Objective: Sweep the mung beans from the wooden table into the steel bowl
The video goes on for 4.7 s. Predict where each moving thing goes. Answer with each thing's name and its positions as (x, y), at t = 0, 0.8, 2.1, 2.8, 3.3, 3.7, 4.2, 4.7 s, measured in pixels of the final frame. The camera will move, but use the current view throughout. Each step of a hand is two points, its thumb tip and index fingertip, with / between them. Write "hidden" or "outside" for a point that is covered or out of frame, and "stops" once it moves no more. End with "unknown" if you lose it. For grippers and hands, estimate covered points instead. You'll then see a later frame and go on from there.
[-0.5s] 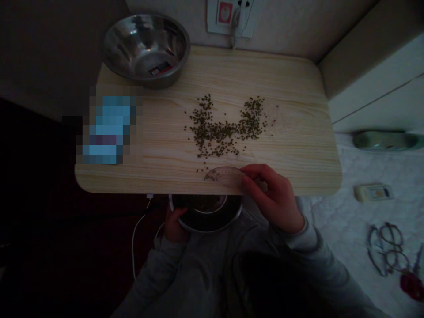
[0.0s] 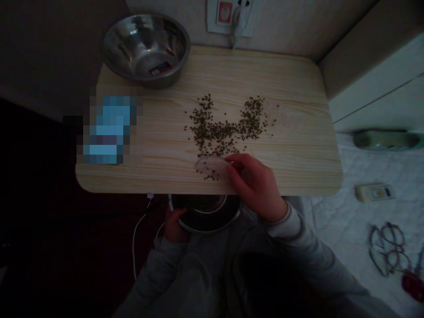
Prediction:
clear plastic scraper: (213, 167) (218, 181) (208, 176) (211, 187) (228, 183) (222, 177) (232, 179) (234, 184)
left hand: (187, 207)/(186, 198) (186, 207)/(185, 203) (186, 208)/(185, 201) (188, 209)/(186, 204) (192, 211)/(188, 208) (186, 205)/(186, 199) stops
right hand: (233, 173)/(227, 162) (238, 188)/(232, 175) (227, 185)/(221, 173) (235, 193)/(227, 182) (249, 189)/(243, 177) (243, 184)/(238, 172) (254, 186)/(251, 175) (255, 190)/(251, 181)

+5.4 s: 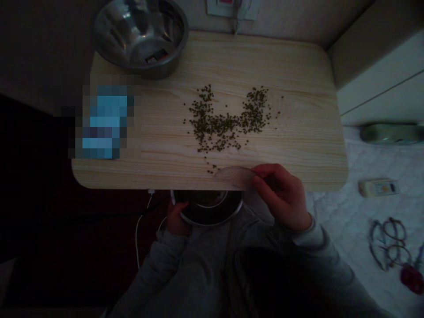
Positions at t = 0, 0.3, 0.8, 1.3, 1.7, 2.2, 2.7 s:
clear plastic scraper: (236, 178) (232, 171) (230, 169) (227, 175) (226, 178) (231, 178) (229, 179)
left hand: (189, 203)/(187, 198) (188, 204)/(186, 197) (191, 206)/(188, 202) (188, 202)/(187, 195) (192, 208)/(188, 204) (192, 209)/(187, 205) (193, 211)/(188, 205)
right hand: (256, 184)/(252, 173) (253, 177)/(248, 167) (251, 177)/(247, 165) (249, 182)/(243, 170) (249, 186)/(244, 175) (254, 187)/(249, 175) (250, 187)/(247, 175)

